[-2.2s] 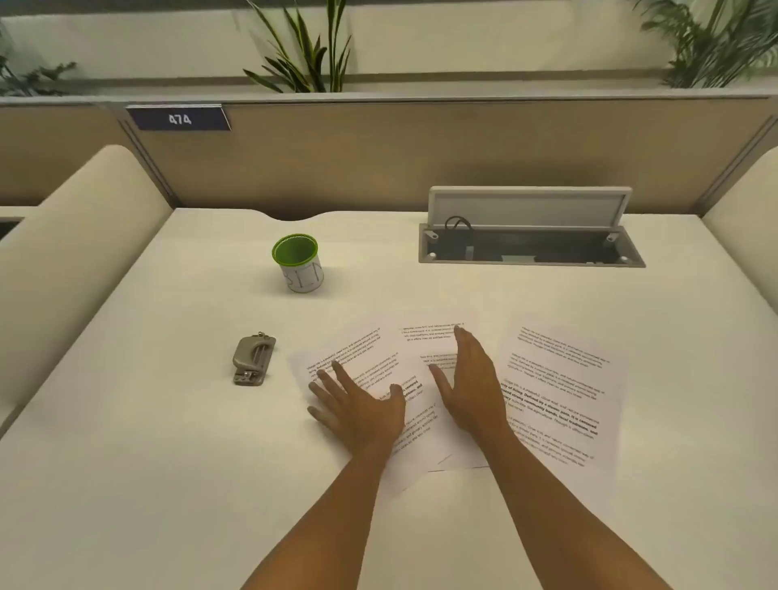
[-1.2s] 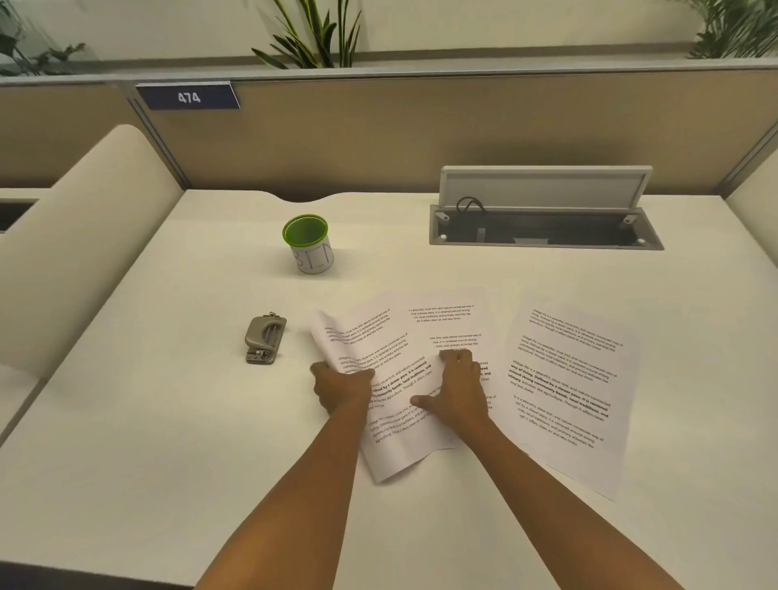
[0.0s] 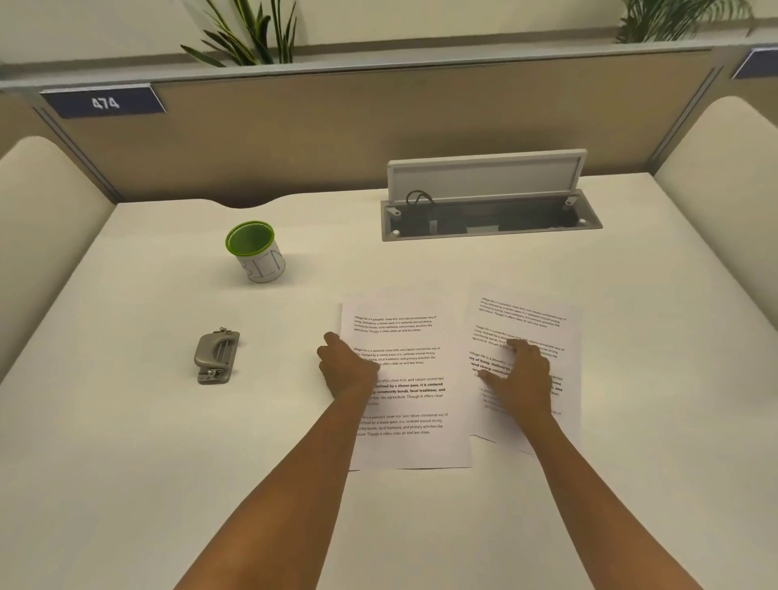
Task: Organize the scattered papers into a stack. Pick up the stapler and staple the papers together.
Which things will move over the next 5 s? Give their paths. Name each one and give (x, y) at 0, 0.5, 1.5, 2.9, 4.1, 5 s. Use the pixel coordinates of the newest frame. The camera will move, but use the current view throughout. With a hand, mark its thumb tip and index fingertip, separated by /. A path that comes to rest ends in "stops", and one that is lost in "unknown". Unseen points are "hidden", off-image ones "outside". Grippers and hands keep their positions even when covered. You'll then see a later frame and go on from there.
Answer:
printed white paper sheet: (405, 377) (406, 376) (434, 381) (442, 270) (440, 302) (433, 304)
printed white paper sheet: (453, 369) (498, 366) hidden hidden hidden hidden
printed white paper sheet: (523, 369) (547, 379) hidden hidden hidden hidden
left hand: (374, 367)/(341, 346) (379, 367)/(361, 362) (404, 359)/(391, 350) (419, 268)/(416, 266) (417, 291)/(411, 278) (412, 312)/(406, 297)
right hand: (480, 375)/(508, 347) (482, 366)/(497, 337) (476, 364)/(499, 350) (466, 287)/(465, 281) (461, 309)/(467, 289) (450, 329)/(456, 314)

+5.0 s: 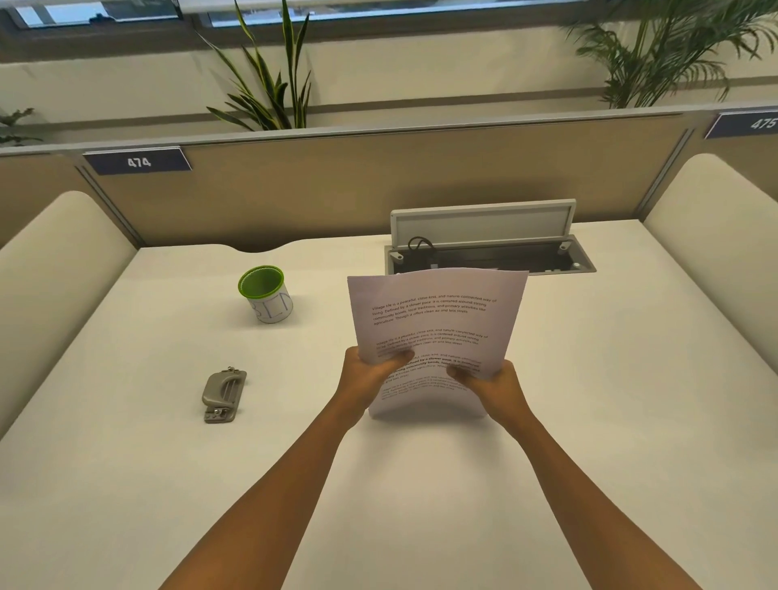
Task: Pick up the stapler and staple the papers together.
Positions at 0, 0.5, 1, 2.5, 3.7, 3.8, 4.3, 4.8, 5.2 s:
printed white paper sheet: (433, 346) (431, 350) (396, 318) (422, 339) (421, 353) (421, 351) (417, 315) (433, 346) (416, 359)
left hand: (412, 354)/(407, 339) (412, 365)/(405, 348) (397, 345)/(382, 330) (367, 349)/(359, 333) (374, 374)/(362, 362) (372, 367)/(360, 360) (395, 355)/(385, 346) (322, 324)/(366, 344) (388, 340)/(399, 346)
right hand: (450, 370)/(455, 355) (448, 380)/(453, 365) (463, 359)/(470, 344) (472, 352)/(478, 336) (467, 368)/(473, 357) (473, 359)/(484, 345) (438, 352)/(447, 336) (464, 358)/(464, 339) (449, 366)/(445, 355)

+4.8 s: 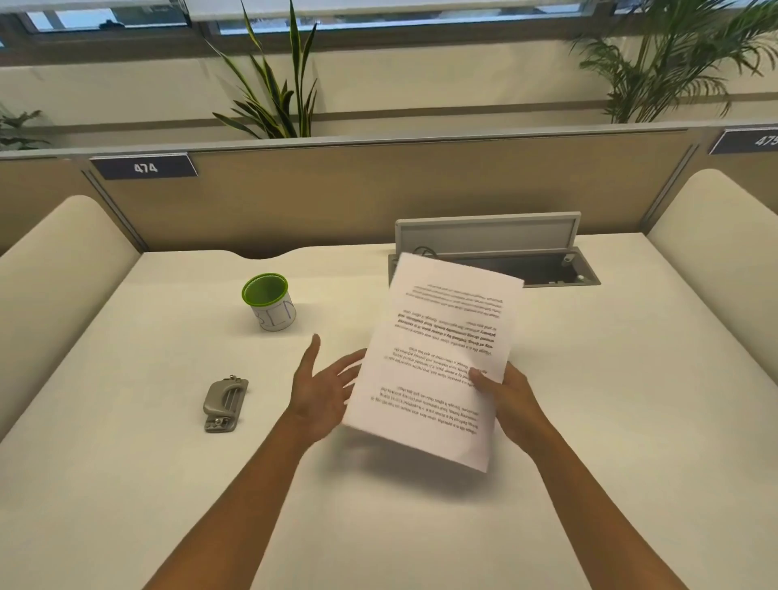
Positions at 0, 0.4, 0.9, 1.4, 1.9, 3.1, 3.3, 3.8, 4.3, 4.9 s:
printed white paper sheet: (438, 359) (420, 372) (423, 334) (422, 352) (400, 323) (412, 392) (415, 377) (418, 374) (422, 371) (420, 350)
left hand: (326, 335)/(370, 355) (393, 352)/(404, 358) (400, 355)/(393, 345) (401, 379)/(392, 365) (398, 362)/(386, 350) (356, 377)/(361, 376) (364, 385)/(361, 370) (366, 387)/(359, 370) (372, 392)/(364, 373) (398, 389)/(385, 376)
right hand: (469, 371)/(469, 352) (454, 379)/(449, 367) (462, 354)/(457, 344) (456, 377)/(451, 367) (462, 386)/(482, 368) (477, 390)/(469, 379) (477, 378)/(473, 369) (480, 382)/(475, 373) (479, 387)/(476, 378) (464, 372)/(481, 364)

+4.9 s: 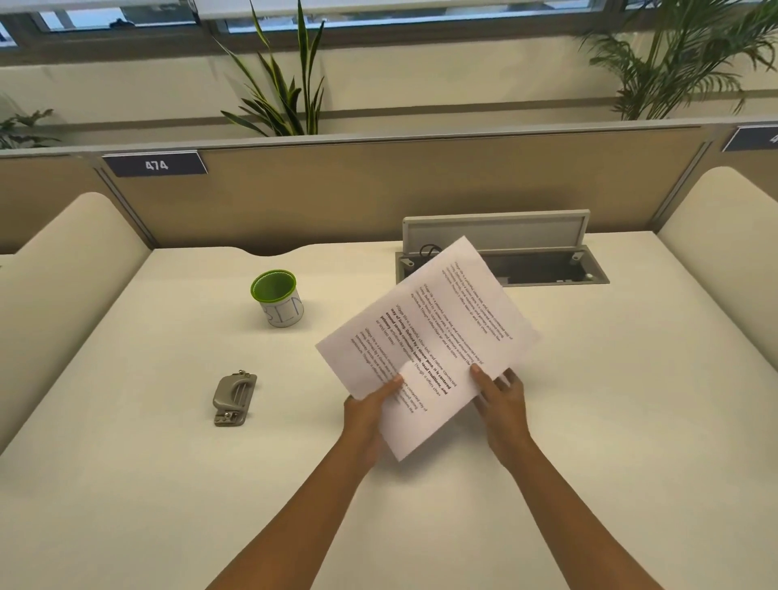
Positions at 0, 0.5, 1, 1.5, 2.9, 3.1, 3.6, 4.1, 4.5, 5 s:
printed white paper sheet: (428, 347) (431, 361) (431, 409) (404, 416) (293, 407) stops
left hand: (406, 385)/(393, 372) (416, 396)/(402, 386) (358, 424)/(348, 411) (251, 393)/(242, 378) (221, 392)/(222, 403) (224, 395)/(224, 407) (228, 399)/(226, 411) (228, 401)/(228, 405) (222, 375)/(232, 390) (237, 352)/(241, 361)
right hand: (472, 369)/(489, 361) (460, 369)/(467, 357) (459, 399)/(465, 391) (433, 401)/(435, 390) (324, 395)/(328, 383) stops

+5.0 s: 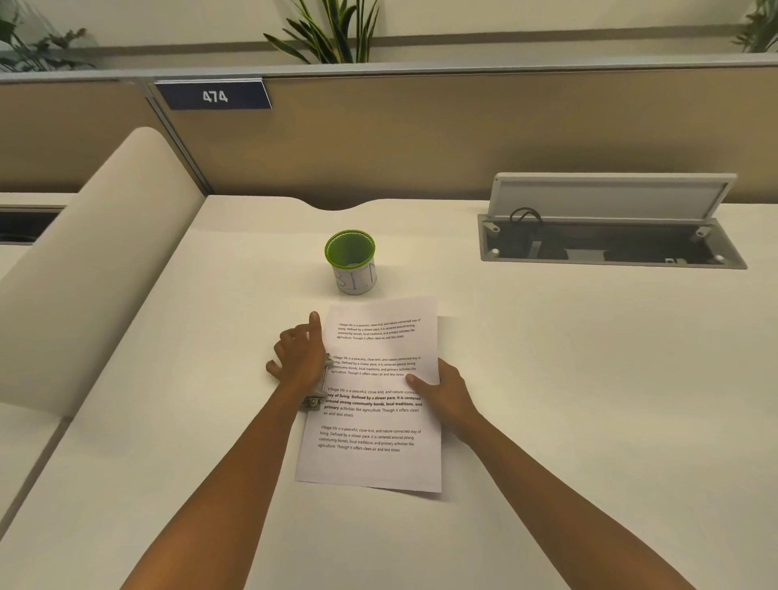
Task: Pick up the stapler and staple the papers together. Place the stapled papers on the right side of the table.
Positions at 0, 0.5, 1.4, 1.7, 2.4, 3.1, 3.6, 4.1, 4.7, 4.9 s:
printed white paper sheet: (374, 389) (374, 388) (375, 389) (375, 389) (374, 388) (436, 388) (494, 381) (523, 333) (523, 339) (532, 340)
left hand: (311, 322)/(312, 329) (329, 330)/(310, 332) (331, 336)/(301, 326) (330, 335)/(297, 323) (329, 335)/(300, 325) (342, 326)/(317, 317) (446, 333)/(463, 337) (501, 340)/(487, 329) (502, 366)/(489, 352) (517, 362)/(501, 349)
right hand: (409, 376)/(411, 364) (409, 377)/(412, 365) (409, 375)/(411, 366) (410, 375)/(411, 365) (411, 376)/(413, 365) (473, 378)/(470, 366) (538, 363)/(530, 351) (571, 343)/(565, 334) (561, 364)/(557, 356) (574, 358)/(567, 354)

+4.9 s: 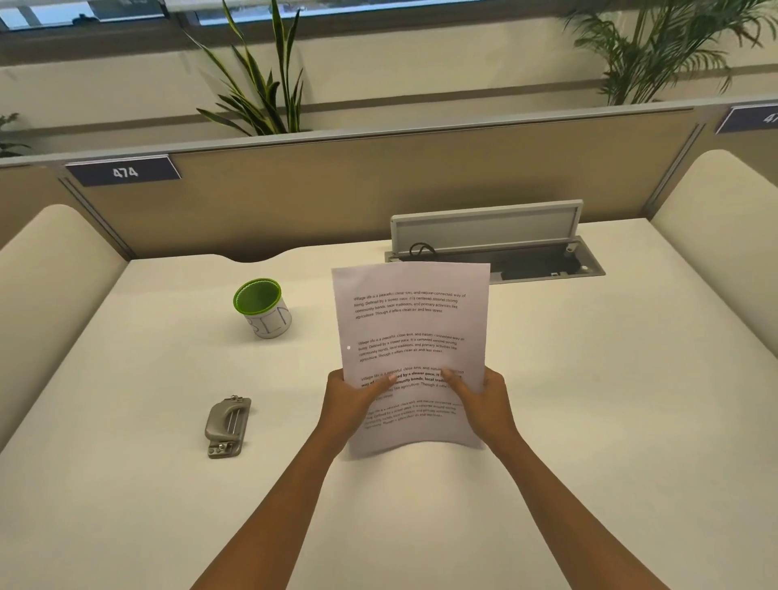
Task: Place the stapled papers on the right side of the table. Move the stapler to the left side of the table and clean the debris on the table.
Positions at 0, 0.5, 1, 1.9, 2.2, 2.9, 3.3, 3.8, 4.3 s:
printed white paper sheet: (412, 358) (470, 373) (548, 374) (593, 366) (613, 357) (620, 352) stops
left hand: (396, 379)/(385, 370) (451, 385)/(440, 366) (524, 409)/(484, 348) (578, 409)/(535, 352) (570, 419)/(533, 353) (563, 418)/(533, 355) (522, 406)/(506, 364) (360, 400)/(350, 368) (236, 415)/(217, 399)
right hand: (445, 369)/(443, 366) (503, 371)/(508, 362) (579, 369)/(596, 358) (573, 368)/(605, 347) (592, 361)/(622, 342) (599, 355)/(628, 335) (545, 359)/(562, 338) (411, 388)/(421, 362) (352, 429)/(362, 391)

